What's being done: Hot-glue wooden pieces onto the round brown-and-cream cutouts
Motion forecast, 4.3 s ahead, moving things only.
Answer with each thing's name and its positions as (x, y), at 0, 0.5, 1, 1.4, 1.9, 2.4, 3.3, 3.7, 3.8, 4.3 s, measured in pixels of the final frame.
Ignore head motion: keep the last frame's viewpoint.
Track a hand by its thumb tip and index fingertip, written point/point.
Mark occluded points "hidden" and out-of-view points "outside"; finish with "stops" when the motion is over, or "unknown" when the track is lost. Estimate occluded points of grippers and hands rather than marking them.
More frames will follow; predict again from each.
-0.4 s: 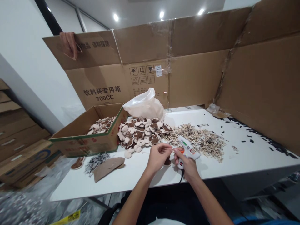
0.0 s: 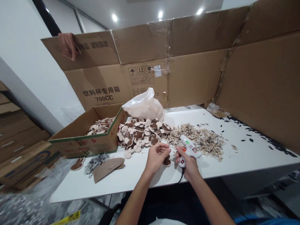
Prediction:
left hand: (173, 149)/(170, 148) (174, 149)/(174, 149) (174, 149)/(174, 150) (161, 145)/(160, 145) (107, 150)/(102, 155) (105, 149)/(102, 144) (169, 151)/(168, 152) (168, 152)/(169, 153) (169, 153)/(171, 154) (168, 151)/(168, 152)
right hand: (177, 148)/(177, 149) (175, 149)/(175, 154) (175, 148)/(175, 151) (175, 149)/(176, 150) (175, 149)/(176, 151) (176, 149)/(176, 151) (171, 153)/(170, 153) (173, 151)/(171, 151) (172, 152)/(171, 151) (171, 153)/(171, 155)

